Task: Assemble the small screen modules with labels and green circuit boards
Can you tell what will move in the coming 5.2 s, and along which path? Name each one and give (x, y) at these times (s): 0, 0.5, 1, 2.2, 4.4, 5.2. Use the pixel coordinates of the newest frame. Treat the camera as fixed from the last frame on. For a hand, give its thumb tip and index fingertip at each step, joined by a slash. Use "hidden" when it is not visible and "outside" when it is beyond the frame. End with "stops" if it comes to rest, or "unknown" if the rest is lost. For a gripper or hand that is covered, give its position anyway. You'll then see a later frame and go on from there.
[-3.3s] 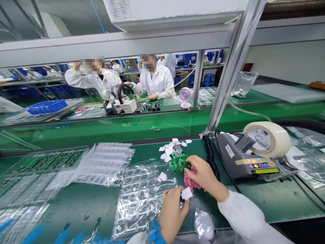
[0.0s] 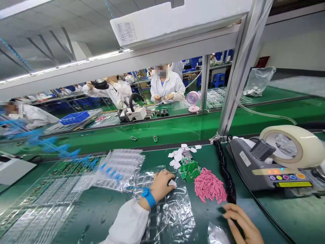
clear plastic screen frame: hidden hidden hidden (189, 218) outside outside
dark LCD glass panel: hidden hidden hidden hidden outside (239, 238)
clear plastic-wrapped tray of frames: (165, 207) (161, 208) (156, 209) (157, 203) stops
left hand: (176, 184)/(174, 179) (167, 201)/(171, 189) (124, 211)/(132, 207) (192, 228)/(187, 203) outside outside

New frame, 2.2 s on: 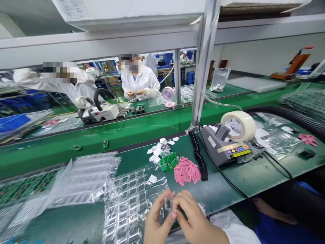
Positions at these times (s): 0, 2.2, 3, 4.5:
clear plastic screen frame: (168, 205) (279, 218) (197, 221) (174, 196)
dark LCD glass panel: hidden (273, 212) (203, 203) (186, 186)
left hand: (171, 213)/(166, 193) (291, 229)/(277, 212) outside/(207, 222) (168, 194)/(182, 189)
right hand: (176, 208)/(176, 215) (280, 216)/(268, 192) (210, 193)/(213, 202) (200, 195)/(200, 189)

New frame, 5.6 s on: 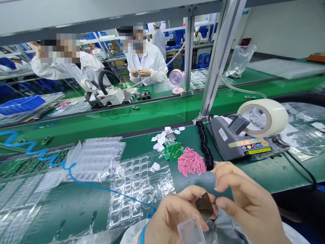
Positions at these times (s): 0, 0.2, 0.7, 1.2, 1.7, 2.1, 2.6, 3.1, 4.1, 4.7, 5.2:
clear plastic screen frame: (191, 232) (196, 237) (209, 239) (200, 231) (178, 194) (188, 198) (187, 196) (189, 200) (172, 194) (187, 197) (187, 197)
dark LCD glass panel: (204, 205) (208, 209) (212, 208) (208, 204) (193, 186) (203, 195) (202, 204) (190, 201) (171, 195) (188, 198) (189, 199)
left hand: outside/(207, 234) outside/(212, 240) outside/(220, 241) outside/(215, 229) (171, 194)/(188, 190) (180, 196)/(199, 193) (191, 204)/(186, 190) (191, 202)/(186, 200) (166, 191)/(177, 185) (184, 195)/(190, 188) (187, 194)/(192, 193)
right hand: (216, 200)/(217, 195) (211, 196)/(219, 206) (215, 197)/(219, 205) (215, 199)/(219, 209) (203, 195)/(202, 195) (207, 197)/(202, 183) (206, 215)/(209, 197) (197, 209)/(200, 200) (185, 175)/(187, 176) (197, 187)/(193, 194) (194, 189)/(190, 197)

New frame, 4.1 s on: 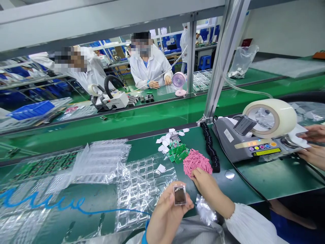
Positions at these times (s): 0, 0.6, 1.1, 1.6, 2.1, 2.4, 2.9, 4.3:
clear plastic screen frame: (180, 195) (196, 198) (196, 198) (195, 197) (157, 201) (144, 192) (145, 194) (204, 213)
dark LCD glass panel: (180, 196) (196, 199) (197, 201) (195, 199) (157, 203) (145, 193) (144, 195) (205, 214)
pink connector strip: hidden (195, 190) (192, 191) (193, 191) (156, 195) (142, 186) (143, 188) (201, 206)
white backing label: (161, 169) (161, 169) (161, 169) (161, 169) (161, 169) (161, 169) (156, 173) (207, 195)
left hand: (174, 192)/(184, 186) (193, 196)/(198, 189) (196, 195)/(200, 194) (190, 193)/(199, 191) (150, 199)/(161, 193) (140, 190)/(147, 186) (139, 193)/(147, 187) (202, 219)/(210, 207)
right hand: (191, 177)/(193, 178) (206, 188)/(202, 195) (202, 190)/(198, 199) (237, 174)/(231, 173) (161, 171)/(163, 167) (168, 176)/(169, 170) (155, 175)/(151, 165) (214, 194)/(204, 187)

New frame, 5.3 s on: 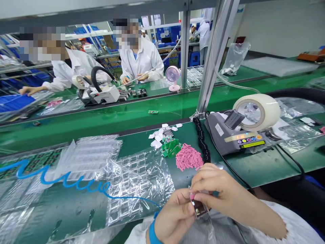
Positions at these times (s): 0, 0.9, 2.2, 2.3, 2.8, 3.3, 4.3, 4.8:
clear plastic screen frame: (200, 206) (189, 198) (195, 207) (195, 209) (191, 209) (197, 196) (219, 221) (234, 196)
dark LCD glass panel: (200, 207) (188, 199) hidden hidden hidden hidden hidden hidden
pink connector strip: (193, 197) (186, 189) hidden hidden hidden hidden hidden hidden
white backing label: hidden (202, 193) (198, 206) (198, 207) (194, 207) (199, 193) (220, 221) (230, 196)
left hand: (197, 207)/(206, 200) (185, 196)/(200, 191) (189, 195)/(200, 205) (190, 197)/(200, 206) (190, 204)/(200, 208) (196, 194)/(203, 198) (213, 209)/(234, 209) (237, 211)/(231, 200)
right hand: (193, 196)/(194, 203) (207, 172)/(200, 171) (200, 207)/(196, 213) (201, 212)/(197, 217) unknown

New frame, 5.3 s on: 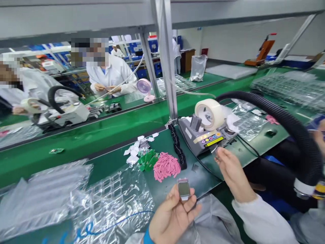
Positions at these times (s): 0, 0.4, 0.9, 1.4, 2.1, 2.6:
clear plastic screen frame: (184, 189) (180, 192) (172, 192) (138, 208) (102, 228) (104, 232)
dark LCD glass panel: (184, 190) (180, 192) (172, 191) hidden hidden hidden
white backing label: hidden hidden hidden (139, 207) (102, 227) (104, 231)
piece of clear tape: (215, 148) (181, 183) hidden hidden hidden hidden
left hand: (178, 190)/(181, 189) (172, 189)/(177, 193) (168, 194)/(168, 201) (135, 211)/(134, 214) (104, 228)/(104, 219) (103, 233)/(113, 219)
right hand: (216, 148)/(215, 154) (182, 192)/(188, 199) (171, 192)/(176, 183) (158, 177)/(161, 179) (141, 184)/(137, 188) (146, 164)/(149, 163)

